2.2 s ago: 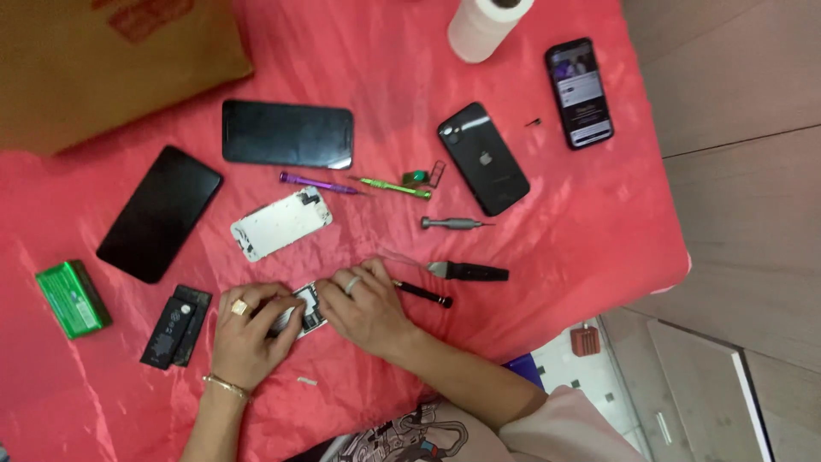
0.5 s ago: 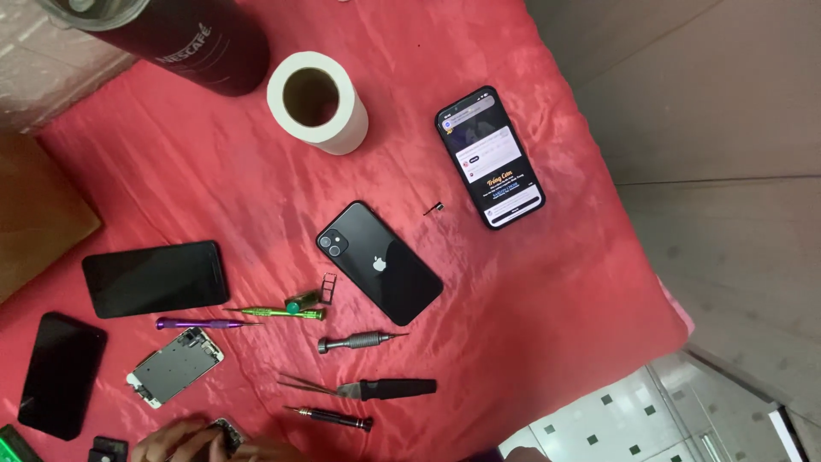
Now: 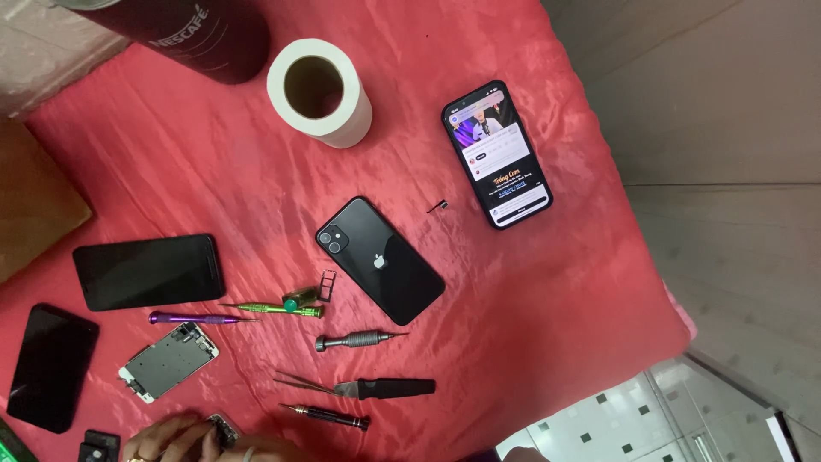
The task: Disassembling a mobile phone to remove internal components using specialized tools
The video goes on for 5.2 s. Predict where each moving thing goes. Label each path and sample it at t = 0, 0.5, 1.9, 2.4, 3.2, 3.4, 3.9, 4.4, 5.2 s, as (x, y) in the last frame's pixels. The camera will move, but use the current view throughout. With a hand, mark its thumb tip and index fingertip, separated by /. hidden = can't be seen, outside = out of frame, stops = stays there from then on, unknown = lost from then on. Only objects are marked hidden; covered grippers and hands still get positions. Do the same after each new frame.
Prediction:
opened phone chassis: (219, 431) (212, 440) (191, 451) (191, 446) stops
left hand: (213, 433)/(204, 422) (213, 428)/(205, 425) (193, 438)/(184, 442) (184, 438)/(181, 438) (190, 433)/(190, 424) (185, 435)/(186, 428) (185, 435)/(186, 431) (187, 433)/(189, 428) (180, 435)/(182, 430)

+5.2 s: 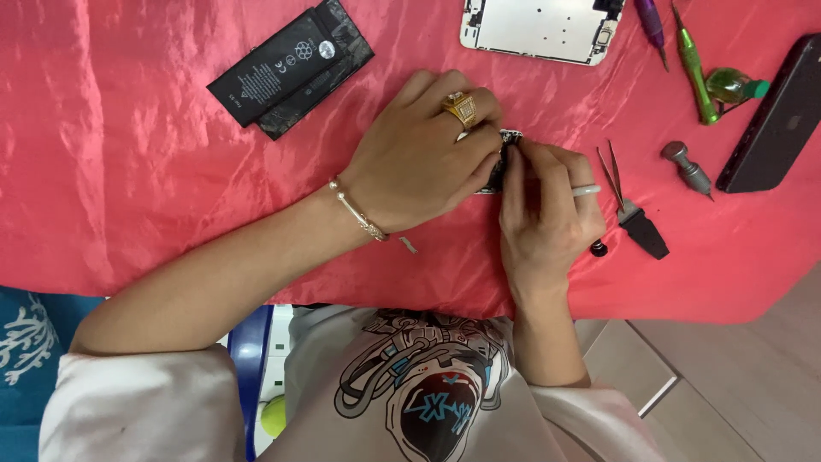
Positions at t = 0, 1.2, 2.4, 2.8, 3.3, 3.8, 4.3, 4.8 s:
opened phone chassis: (495, 162) (498, 162) (520, 159) (507, 161) (501, 156) (510, 164) (504, 166) (500, 164)
left hand: (502, 144)/(486, 137) (511, 141)/(489, 144) (543, 155)/(534, 151) (538, 168)/(545, 154) (542, 204)/(546, 183) (536, 165)/(526, 153) (532, 142)/(522, 138) (531, 129)/(525, 135)
right hand: (520, 146)/(525, 145) (525, 147)/(533, 139) (535, 167)/(545, 160) (547, 185)/(555, 191) (544, 197)/(547, 199) (558, 157)/(568, 157) (538, 156)/(536, 156) (536, 158)/(527, 145)

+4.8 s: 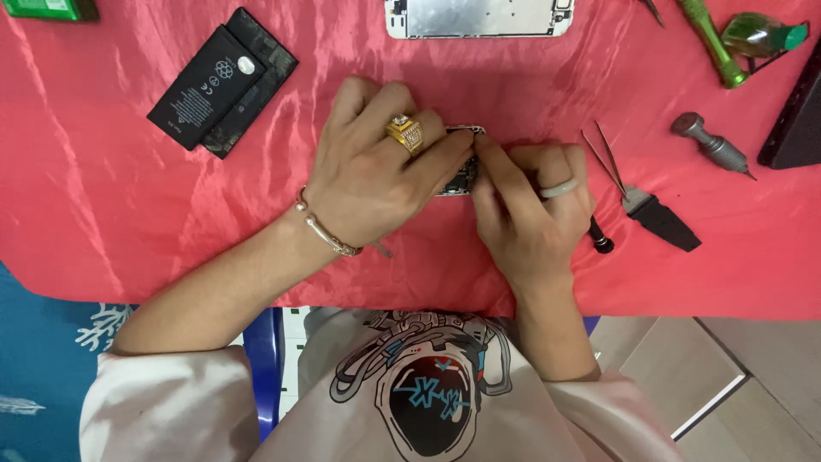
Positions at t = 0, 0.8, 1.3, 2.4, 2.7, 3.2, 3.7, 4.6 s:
black precision screwdriver: (598, 236) (598, 236) (598, 236) (598, 236) (589, 219) (575, 285) (564, 305) (555, 326)
opened phone chassis: (449, 164) (454, 163) (457, 163) (443, 162) (450, 163) (410, 163) stops
left hand: (469, 124)/(465, 132) (459, 135)/(463, 138) (469, 137)/(465, 119) (445, 136)/(451, 118) (464, 151)/(466, 137) (528, 295)/(536, 265) (515, 308)/(520, 302) (489, 320)/(488, 312)
right hand: (499, 152)/(482, 139) (486, 150)/(483, 140) (497, 150)/(483, 139) (577, 199)/(586, 189) (583, 215)/(596, 201) (571, 284)/(588, 276) (562, 310)/(575, 297) (550, 337)/(548, 314)

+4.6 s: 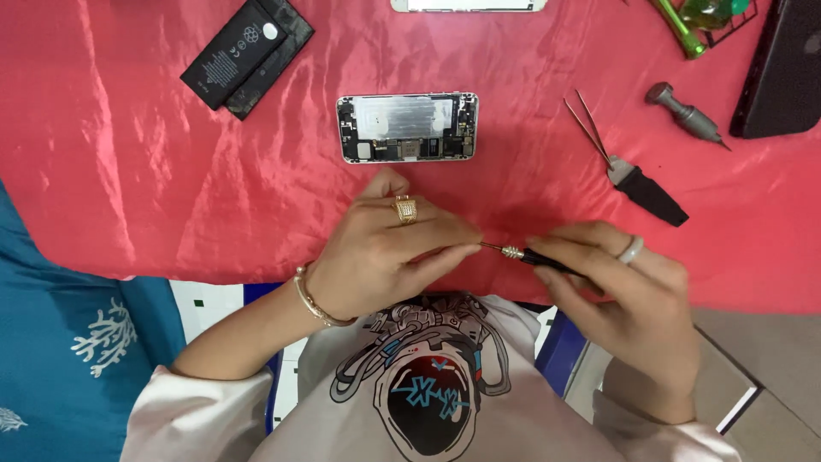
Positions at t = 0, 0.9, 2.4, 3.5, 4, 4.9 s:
black precision screwdriver: (541, 261) (547, 188) (599, 64) (552, 81) (524, 77) (504, 74)
opened phone chassis: (408, 127) (408, 127) (448, 118) (449, 103) stops
left hand: (478, 247)/(476, 237) (464, 183)/(454, 137) (443, 65)/(463, 56) (438, 56)/(471, 52) (438, 60)/(462, 58) (435, 55)/(450, 59)
right hand: (536, 270)/(533, 246) (536, 191)/(563, 186) (580, 80)/(603, 76) (549, 95)/(566, 94) (535, 88)/(542, 92) (526, 89)/(525, 86)

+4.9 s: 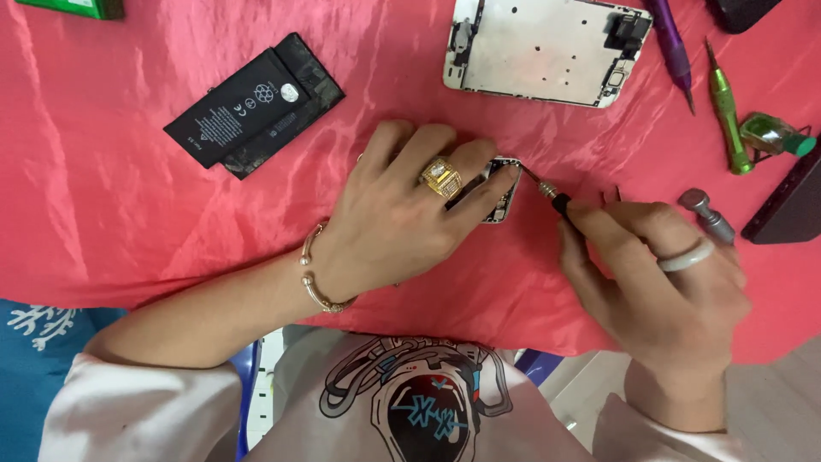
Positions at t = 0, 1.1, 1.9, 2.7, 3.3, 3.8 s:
black precision screwdriver: (566, 208) (548, 200) (549, 195) (547, 198) (537, 195) (557, 190)
opened phone chassis: (485, 189) (468, 204) (461, 207) (469, 206) (463, 205) (461, 208)
left hand: (490, 168)/(505, 172) (467, 175)/(483, 183) (467, 179)/(479, 185) (479, 188)/(480, 186) (490, 209)/(476, 183) (491, 200)/(474, 185)
right hand: (578, 206)/(579, 207) (541, 198)/(600, 228) (528, 194)/(569, 180) (545, 184)/(604, 227) (559, 181)/(556, 187) (532, 180)/(627, 230)

